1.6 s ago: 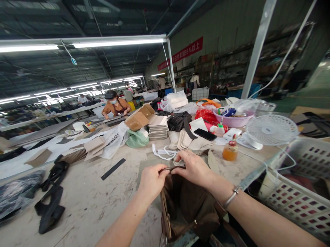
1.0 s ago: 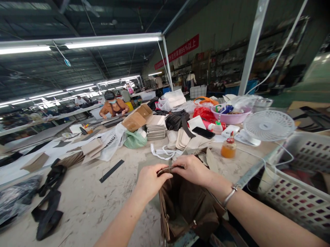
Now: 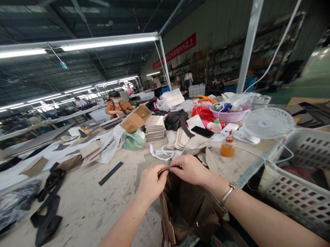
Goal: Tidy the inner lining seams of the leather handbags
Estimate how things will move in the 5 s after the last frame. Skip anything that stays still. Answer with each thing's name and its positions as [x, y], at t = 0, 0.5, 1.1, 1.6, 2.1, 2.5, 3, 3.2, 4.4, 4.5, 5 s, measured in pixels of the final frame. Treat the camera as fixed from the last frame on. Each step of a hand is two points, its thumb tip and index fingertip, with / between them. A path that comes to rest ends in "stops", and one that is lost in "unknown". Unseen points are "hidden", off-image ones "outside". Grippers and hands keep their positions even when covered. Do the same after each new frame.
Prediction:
right hand: [172, 168]/[171, 172] [170, 171]/[168, 166] [173, 170]/[169, 167] [172, 169]/[170, 170] [168, 169]/[168, 170] [168, 168]/[168, 169] [167, 168]/[170, 169] [168, 168]/[173, 169] [183, 170]/[176, 163] [186, 170]/[179, 164] [211, 189]/[197, 183]

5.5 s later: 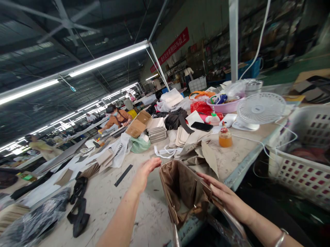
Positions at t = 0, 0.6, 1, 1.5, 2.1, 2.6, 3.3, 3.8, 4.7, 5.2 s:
brown leather handbag: [185, 193] [185, 191] [189, 195] [186, 195] [183, 196] [167, 199] [164, 205] [149, 207] [156, 215] [159, 196]
left hand: [155, 159]/[161, 160] [160, 173]/[166, 169] [167, 173]/[169, 167] [164, 171]/[165, 168] [161, 170]/[165, 169] [147, 171]/[150, 173] [147, 175]/[147, 169] [128, 185]/[132, 189] [141, 219]/[143, 209] [167, 222]/[141, 195]
right hand: [211, 186]/[199, 174] [209, 188]/[200, 167] [171, 168]/[170, 160] [165, 165]/[170, 168] [168, 169]/[164, 159] [183, 173]/[182, 162] [189, 229]/[185, 190] unknown

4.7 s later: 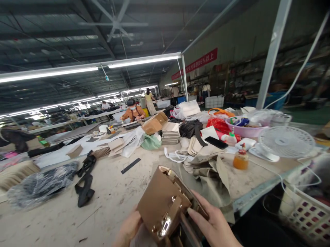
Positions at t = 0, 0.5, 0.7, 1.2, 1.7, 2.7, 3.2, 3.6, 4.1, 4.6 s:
brown leather handbag: [168, 207] [173, 191] [174, 190] [194, 206] [198, 218] [183, 206] [186, 206] [186, 206] [189, 208] [192, 209]
left hand: [150, 208]/[151, 200] [178, 217]/[157, 185] [164, 196]/[147, 180] [164, 206]/[163, 181] [168, 205]/[172, 195] [161, 191]/[167, 183] [164, 192]/[168, 187] [164, 192]/[168, 185] [166, 192]/[172, 187] [169, 192]/[174, 190]
right hand: [190, 210]/[185, 191] [184, 199]/[182, 181] [190, 195]/[188, 177] [220, 219]/[213, 191] [185, 193]/[179, 189] [177, 187]/[173, 188] [178, 187]/[171, 190] [177, 186]/[169, 187] [181, 188]/[176, 190] [182, 187]/[180, 191]

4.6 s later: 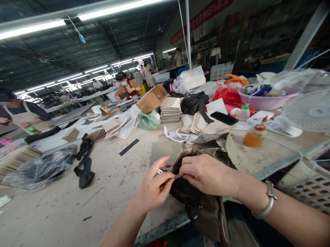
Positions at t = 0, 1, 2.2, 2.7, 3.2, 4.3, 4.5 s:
brown leather handbag: [199, 200] [191, 193] [195, 184] [193, 185] [194, 182] [195, 181] [190, 178]
left hand: [169, 180]/[176, 178] [169, 173]/[167, 159] [172, 173]/[168, 157] [167, 176]/[169, 168] [179, 171]/[178, 153] [180, 164]/[176, 150] [177, 162]/[175, 155]
right hand: [187, 175]/[183, 179] [179, 164]/[183, 165] [187, 155]/[186, 152] [186, 157]/[188, 154] [187, 156]/[186, 152] [199, 159]/[200, 152] [187, 151]/[190, 146]

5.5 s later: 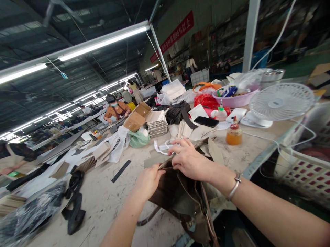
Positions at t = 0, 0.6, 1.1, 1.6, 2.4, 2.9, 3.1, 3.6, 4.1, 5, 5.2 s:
brown leather handbag: [179, 196] [182, 194] [183, 195] [185, 196] [180, 190] [182, 192] [182, 203] [176, 200] [175, 197] stops
left hand: [162, 171]/[163, 169] [166, 171]/[163, 178] [169, 172]/[165, 180] [175, 170]/[176, 163] [172, 156]/[171, 161] [164, 159]/[162, 168] [150, 183]/[147, 193] [160, 189]/[160, 177] [165, 176]/[164, 172] [162, 167]/[162, 169] [162, 167]/[162, 169]
right hand: [175, 166]/[176, 170] [176, 161]/[178, 162] [177, 158]/[179, 160] [178, 156]/[179, 159] [206, 225]/[207, 177] [226, 208]/[208, 163] [216, 178]/[193, 159] [186, 174]/[177, 166] [183, 170]/[176, 169] [181, 165]/[178, 169] [181, 170]/[176, 167]

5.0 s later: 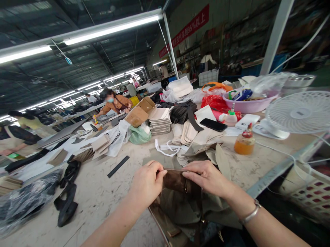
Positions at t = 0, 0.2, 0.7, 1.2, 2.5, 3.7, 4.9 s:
brown leather handbag: [178, 207] [177, 208] [181, 210] [181, 209] [182, 201] [179, 201] [184, 197]
left hand: [162, 171]/[162, 173] [163, 171]/[162, 174] [162, 172]/[162, 175] [162, 172]/[162, 175] [158, 168]/[156, 173] [150, 186]/[150, 159] [167, 168]/[167, 170]
right hand: [185, 173]/[181, 176] [185, 179]/[179, 174] [177, 186]/[176, 175] [175, 190]/[176, 173] [176, 171]/[182, 176] [172, 168]/[179, 173] [180, 164]/[189, 170]

